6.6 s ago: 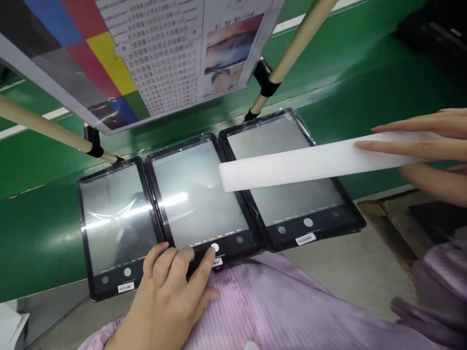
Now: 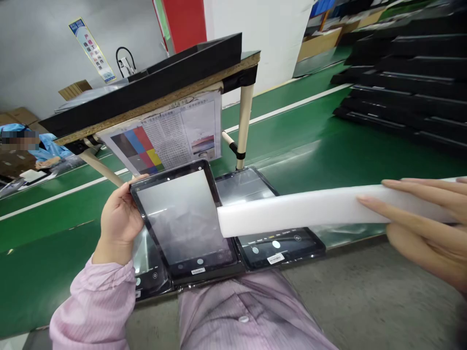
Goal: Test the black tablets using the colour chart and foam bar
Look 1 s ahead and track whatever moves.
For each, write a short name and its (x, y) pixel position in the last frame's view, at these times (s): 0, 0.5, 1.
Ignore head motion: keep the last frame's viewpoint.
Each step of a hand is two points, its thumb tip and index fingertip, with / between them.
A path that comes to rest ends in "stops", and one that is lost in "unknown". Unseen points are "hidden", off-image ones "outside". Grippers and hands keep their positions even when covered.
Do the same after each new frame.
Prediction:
white foam bar: hidden (317, 206) (297, 187)
left hand: (130, 181)/(139, 178) (138, 185)/(151, 181) (137, 184)/(146, 181)

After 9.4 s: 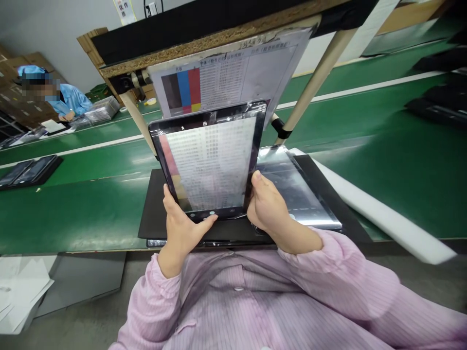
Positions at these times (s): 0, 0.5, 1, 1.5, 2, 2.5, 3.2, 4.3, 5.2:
black tablet: (210, 162) (199, 190) (186, 201) (171, 214) stops
black tablet: (292, 188) (292, 188) (292, 188) (292, 188) (304, 189) (243, 164) (219, 163) (245, 201) (285, 198)
left hand: (214, 214)/(164, 183) (167, 205)/(164, 187) (166, 200)/(164, 188) (254, 223)/(241, 194) (269, 203)/(244, 185) (223, 211)/(182, 183) (223, 213)/(171, 190) (187, 209)/(185, 191) (214, 212)/(212, 189)
right hand: (251, 169)/(229, 172) (274, 168)/(265, 109) (304, 142)/(315, 100) (324, 191)/(316, 177) (326, 169)/(302, 169) (321, 167)/(277, 149) (278, 161)/(238, 164) (355, 169)/(305, 121) (282, 195)/(265, 191)

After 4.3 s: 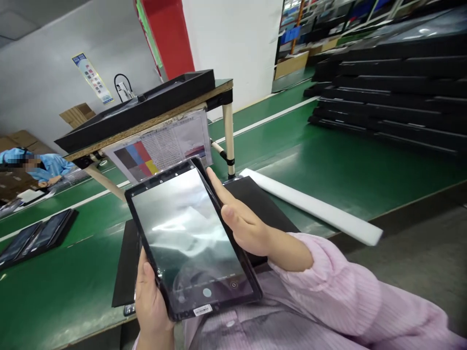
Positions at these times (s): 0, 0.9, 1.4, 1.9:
black tablet: (190, 238) (233, 222) stops
left hand: (145, 259)/(147, 240) (167, 256)/(164, 234) (155, 247)/(154, 237) (164, 247)/(167, 238)
right hand: (220, 208)/(206, 172) (228, 221)/(220, 219) (251, 215)/(235, 210) (258, 210)/(245, 211)

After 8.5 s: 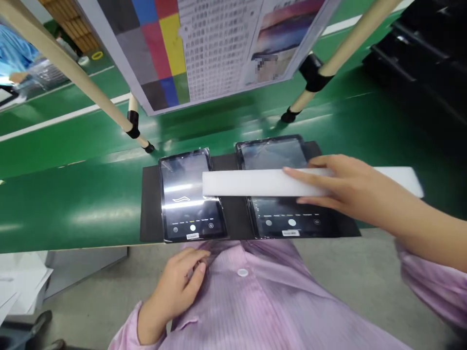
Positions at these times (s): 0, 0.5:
white foam bar: (314, 183) (300, 175)
left hand: (201, 262)/(211, 254) (184, 246)/(190, 231)
right hand: (300, 195)/(284, 172) (288, 187)/(277, 175)

